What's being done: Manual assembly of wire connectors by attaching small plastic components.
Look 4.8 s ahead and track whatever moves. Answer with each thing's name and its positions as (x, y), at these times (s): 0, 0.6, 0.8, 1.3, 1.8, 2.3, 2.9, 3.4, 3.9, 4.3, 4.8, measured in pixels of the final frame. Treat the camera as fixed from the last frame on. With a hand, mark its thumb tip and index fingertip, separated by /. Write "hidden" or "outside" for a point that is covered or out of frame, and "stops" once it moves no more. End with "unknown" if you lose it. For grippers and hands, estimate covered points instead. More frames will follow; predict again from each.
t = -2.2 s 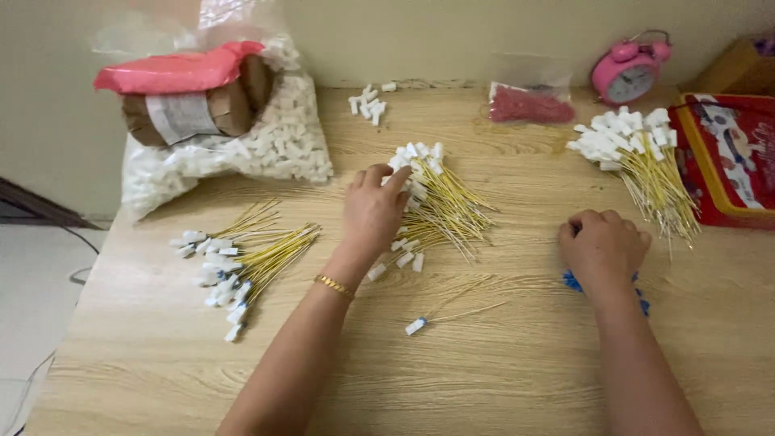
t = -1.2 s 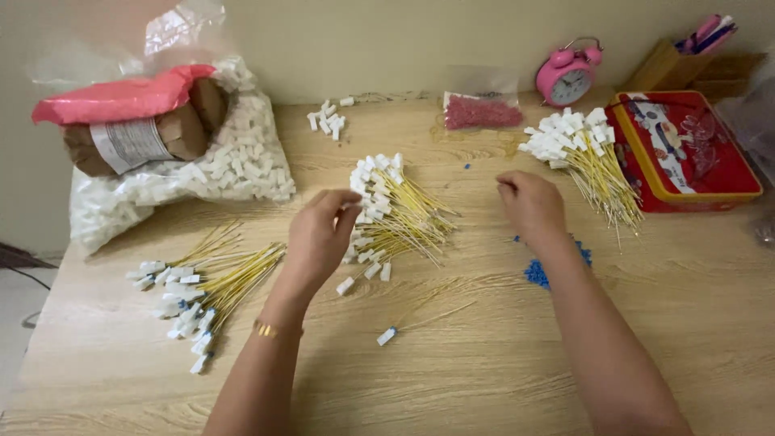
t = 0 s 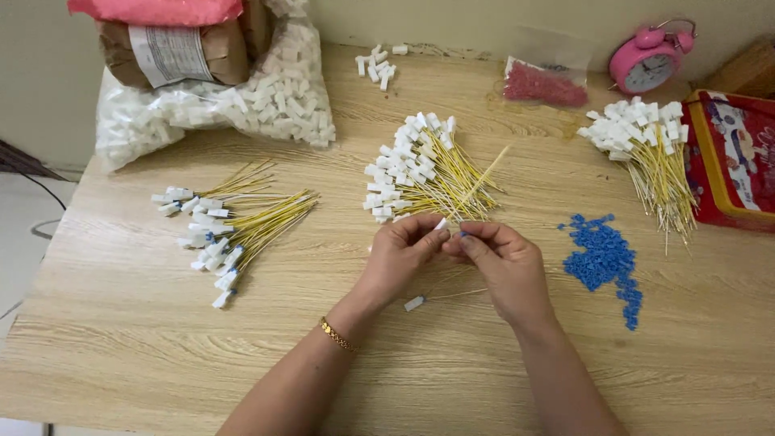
yellow wire with white connector: (441, 225) (453, 234) (452, 236) (423, 273) (405, 284) stops
yellow wire with white connector: (378, 249) (378, 249) (378, 249) (378, 249) (381, 243) (385, 203) (459, 229) (455, 226) (456, 229) (460, 232) (453, 234)
left hand: (449, 234)/(446, 219) (460, 245)/(461, 229) (457, 242)/(459, 227) (429, 285)/(431, 269) (388, 247)/(378, 236) (388, 213)/(390, 201) (472, 240)/(462, 222) (467, 232)/(460, 219) (474, 238)/(463, 224) (476, 240)/(469, 228) (468, 240)/(463, 229)
right hand: (463, 242)/(462, 228) (462, 240)/(458, 227) (462, 247)/(456, 229) (559, 222)/(571, 210) (567, 218)/(579, 218) (580, 223)/(589, 226) (477, 225)/(475, 220) (497, 221)/(488, 219) (487, 232)/(482, 221) (480, 231)/(469, 221) (473, 252)/(459, 226)

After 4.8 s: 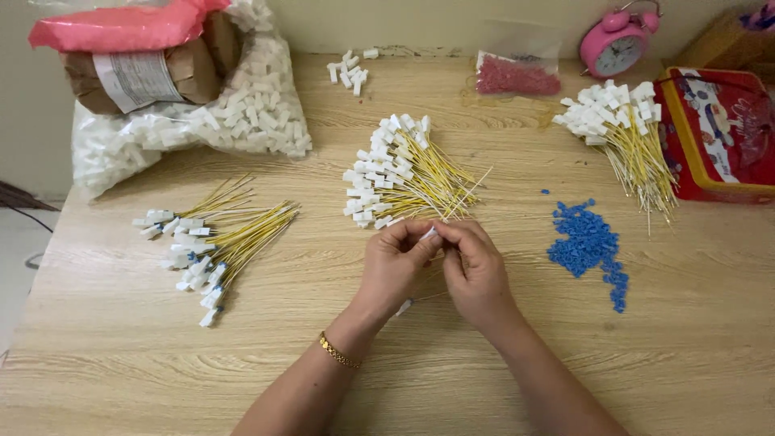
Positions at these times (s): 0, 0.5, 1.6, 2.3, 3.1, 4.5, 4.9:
yellow wire with white connector: (430, 234) (407, 280) (406, 294) stops
yellow wire with white connector: hidden hidden hidden (425, 157) (456, 229) (413, 298) (413, 298)
small blue plastic clip: hidden hidden hidden (494, 224) (466, 223) hidden hidden
left hand: (442, 239)/(437, 227) (415, 284)/(413, 287) (427, 151)/(426, 151) (420, 163)/(425, 158) (465, 239)/(466, 220) (446, 170)/(447, 168) (444, 163)/(445, 161)
right hand: (448, 250)/(431, 226) (555, 188)/(563, 176) (534, 184)/(538, 181) (501, 229)/(497, 217) (474, 224)/(465, 217) (574, 205)/(575, 204) (564, 209)/(567, 212)

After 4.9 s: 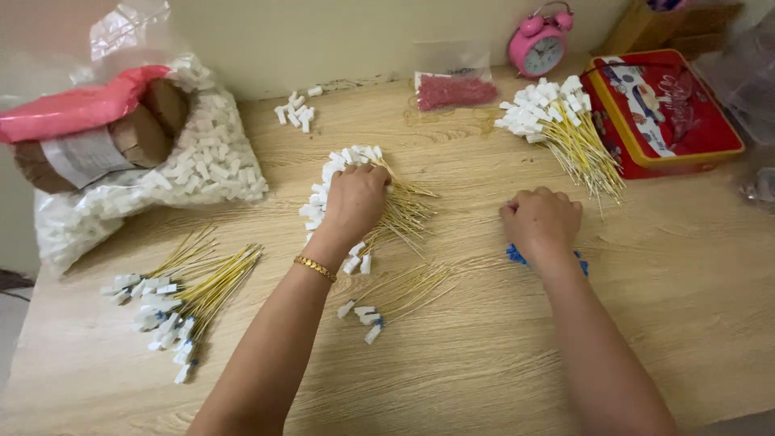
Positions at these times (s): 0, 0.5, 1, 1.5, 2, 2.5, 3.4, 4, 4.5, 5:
yellow wire with white connector: hidden (365, 216) (380, 254) (372, 258) (377, 280) (351, 319) stops
yellow wire with white connector: hidden hidden hidden hidden hidden hidden (403, 181) (383, 259) stops
small blue plastic clip: hidden hidden (386, 241) (385, 263) (383, 286) hidden hidden hidden hidden hidden
left hand: (385, 186)/(387, 183) (350, 209)/(367, 210) (380, 263)/(387, 247) (382, 265)/(387, 249) (378, 290)/(386, 273) (371, 250)/(376, 245) (405, 195)/(401, 182) (398, 281)/(395, 259) (393, 275)/(391, 254) (391, 280)/(390, 261)
right hand: (507, 210)/(514, 212) (423, 250)/(425, 238) (392, 250)/(390, 240) (387, 264)/(374, 249) (391, 287)/(378, 275) (526, 204)/(526, 198) (486, 221)/(491, 214) (388, 259)/(389, 251) (397, 274)/(385, 259) (394, 267)/(389, 255)

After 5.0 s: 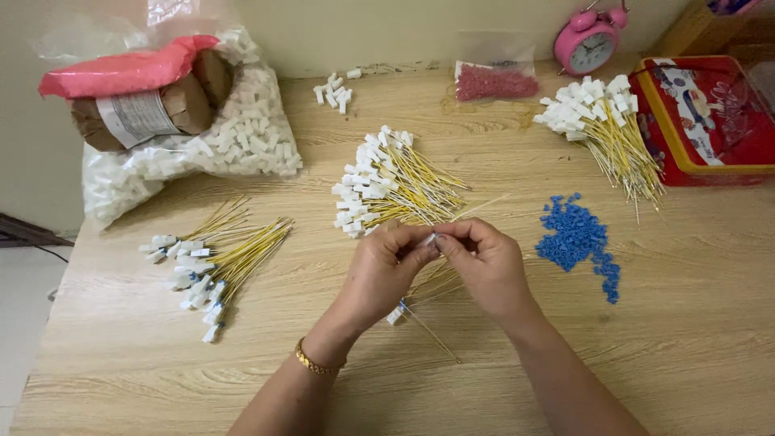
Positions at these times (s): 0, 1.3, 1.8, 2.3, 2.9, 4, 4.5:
yellow wire with white connector: (430, 240) (399, 256) (403, 294) stops
yellow wire with white connector: hidden hidden hidden hidden (407, 223) (392, 272) (391, 285)
small blue plastic clip: (436, 236) (404, 256) (411, 289) stops
small blue plastic clip: hidden hidden hidden hidden (451, 236) (400, 271) (398, 280)
left hand: (438, 255)/(438, 236) (402, 265)/(405, 256) (394, 231)/(395, 232) (393, 191)/(393, 186) (420, 235)/(414, 213) (400, 287)/(400, 270) (391, 141)/(398, 135)
right hand: (439, 243)/(435, 230) (528, 207)/(530, 200) (541, 202)/(554, 210) (520, 216)/(520, 208) (457, 236)/(452, 225) (477, 244)/(466, 230) (553, 211)/(562, 215)

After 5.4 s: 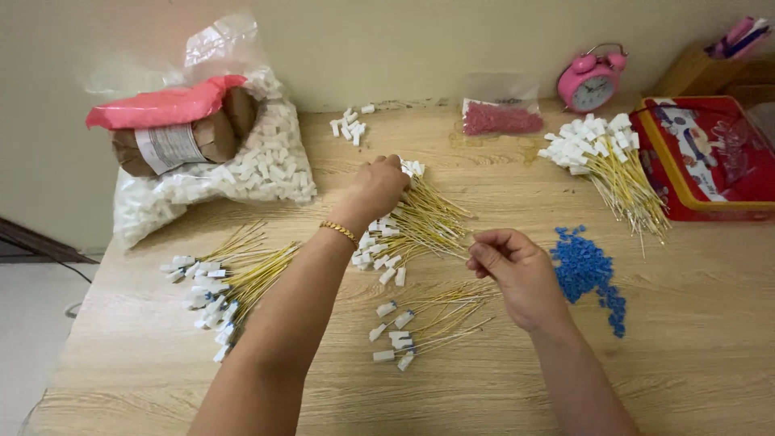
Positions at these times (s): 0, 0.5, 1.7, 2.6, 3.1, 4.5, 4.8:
yellow wire with white connector: hidden (414, 191) (420, 259) (425, 267) (423, 267) (379, 317) (379, 317)
small blue plastic clip: hidden (463, 241) hidden (433, 265) (433, 265) (397, 314) hidden
left hand: (399, 188)/(404, 188) (410, 194)/(419, 196) (422, 266)/(437, 248) (420, 275)/(433, 261) (418, 269)/(430, 258) (389, 236)/(387, 228) (412, 247)/(407, 236)
right hand: (475, 247)/(476, 237) (463, 244)/(462, 231) (432, 271)/(421, 246) (443, 274)/(428, 257) (440, 273)/(426, 256) (537, 247)/(539, 246) (478, 254)/(468, 244)

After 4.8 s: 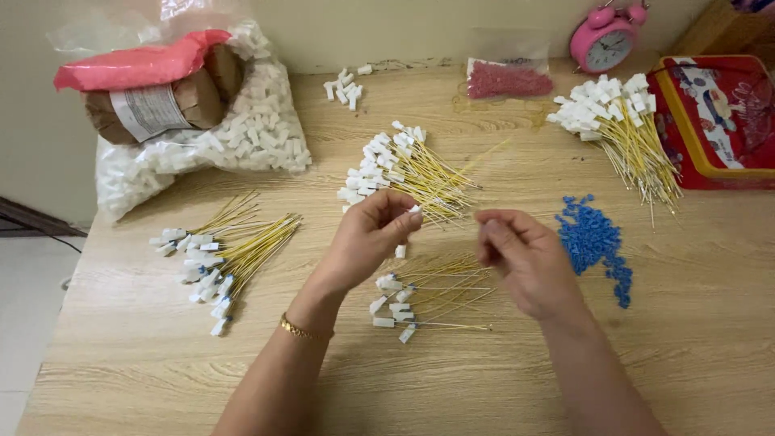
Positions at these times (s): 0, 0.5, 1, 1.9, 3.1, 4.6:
yellow wire with white connector: (414, 211) (429, 237) (434, 246) (407, 286) (387, 282) hidden
small blue plastic clip: hidden (445, 238) (440, 241) (417, 287) (396, 281) hidden
left hand: (423, 216)/(418, 205) (434, 245)/(428, 217) (452, 259)/(445, 234) (414, 296)/(420, 281) (362, 195)/(368, 178) (425, 244)/(431, 224)
right hand: (493, 223)/(482, 212) (452, 238)/(449, 231) (445, 243)/(436, 235) (553, 245)/(555, 243) (517, 252)/(510, 241) (458, 255)/(461, 242)

